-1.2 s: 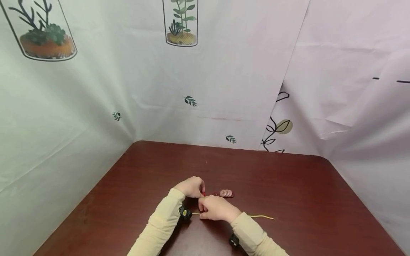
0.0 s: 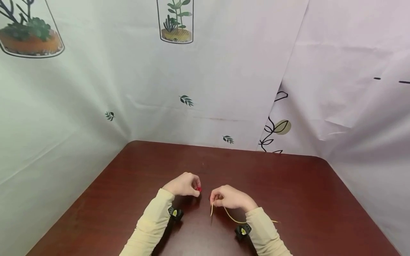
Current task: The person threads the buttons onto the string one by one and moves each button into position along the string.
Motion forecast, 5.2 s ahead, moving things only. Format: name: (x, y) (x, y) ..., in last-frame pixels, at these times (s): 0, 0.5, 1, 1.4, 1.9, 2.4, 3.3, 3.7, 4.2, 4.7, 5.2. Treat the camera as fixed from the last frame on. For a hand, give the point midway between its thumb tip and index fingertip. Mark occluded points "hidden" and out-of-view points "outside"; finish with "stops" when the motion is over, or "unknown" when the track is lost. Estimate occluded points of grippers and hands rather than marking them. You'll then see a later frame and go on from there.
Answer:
yellow string: (234, 220) (239, 210) (249, 207) (248, 207) (248, 207) stops
bright red button: (199, 189) (205, 185) (209, 184) (212, 184) (213, 183) (214, 184) (216, 187) (216, 189) (216, 188) (218, 188) (220, 190)
left hand: (196, 194) (203, 189) (208, 188) (210, 188) (211, 187) (212, 188) (214, 191) stops
right hand: (210, 208) (222, 191) (224, 186) (221, 187) (219, 188) (218, 189) (216, 193) (217, 197) (216, 198) (216, 193) (218, 191)

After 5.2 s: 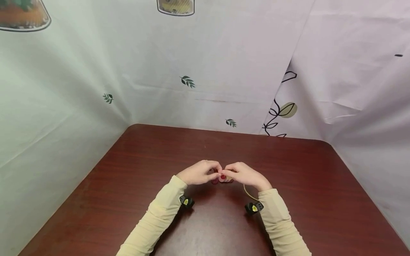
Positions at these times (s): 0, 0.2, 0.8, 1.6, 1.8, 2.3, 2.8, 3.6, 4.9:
yellow string: (249, 195) (249, 195) (257, 188) (248, 176) (244, 175) (236, 176) (234, 178) (228, 178) (220, 179)
bright red button: (223, 176) (224, 175) (232, 172) (237, 175) (238, 174) (244, 177) (247, 180) (248, 182) (252, 186)
left hand: (217, 177) (217, 177) (211, 178) (198, 176) (197, 177) (194, 175) (191, 176) (182, 173) (173, 173)
right hand: (220, 178) (222, 177) (230, 174) (238, 178) (238, 177) (244, 179) (249, 182) (250, 185) (255, 189)

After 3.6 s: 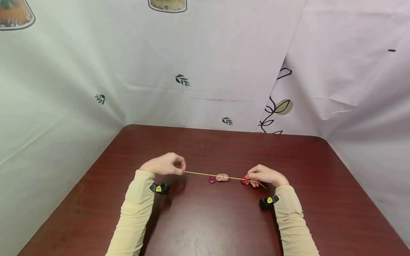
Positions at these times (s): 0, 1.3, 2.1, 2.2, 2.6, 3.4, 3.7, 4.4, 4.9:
yellow string: (224, 177) (217, 178) (218, 182) (218, 184) (219, 185) (220, 186) (224, 186) (229, 187) (229, 189)
left hand: (178, 174) (169, 173) (170, 177) (170, 177) (174, 177) (196, 168) (206, 166) (211, 167) (210, 178)
right hand: (247, 183) (252, 187) (253, 190) (253, 190) (252, 187) (218, 164) (211, 162) (216, 169) (218, 171)

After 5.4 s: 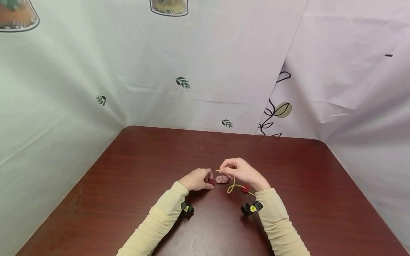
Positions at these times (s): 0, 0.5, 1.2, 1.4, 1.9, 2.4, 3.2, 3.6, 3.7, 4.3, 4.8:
dark red button: (211, 182) (211, 183) (213, 172) (214, 172) (215, 171) (217, 171) stops
left hand: (209, 186) (209, 186) (210, 176) (211, 175) (212, 174) (213, 175) (213, 175) (214, 177) (214, 176) (216, 177) (213, 175)

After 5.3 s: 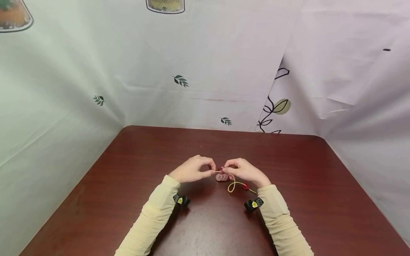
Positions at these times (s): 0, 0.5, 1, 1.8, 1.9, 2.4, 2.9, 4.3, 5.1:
yellow string: (230, 191) (229, 185) (227, 179) (222, 175) (223, 176) (222, 177) (221, 179) (217, 181) (214, 183)
dark red button: (221, 170) (224, 172) (226, 175) (236, 181) (236, 181) (238, 182) (241, 184) stops
left hand: (211, 174) (204, 169) (194, 163) (184, 165) (183, 166) (181, 168) (181, 171) (172, 179) (167, 181)
right hand: (221, 174) (224, 175) (226, 178) (236, 183) (236, 184) (237, 183) (240, 184) stops

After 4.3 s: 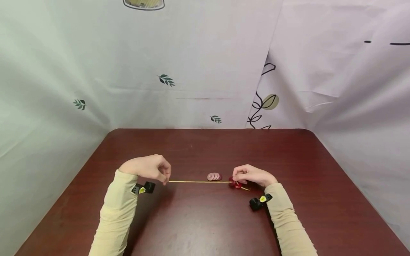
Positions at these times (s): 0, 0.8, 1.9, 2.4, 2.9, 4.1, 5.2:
yellow string: (208, 182) (204, 184) (209, 186) (211, 184) (219, 190) (225, 189) (226, 190)
left hand: (160, 183) (154, 185) (173, 172) (198, 169) (203, 165) (211, 185) (205, 183)
right hand: (233, 183) (233, 184) (231, 177) (216, 157) (209, 167) (215, 168) (218, 169)

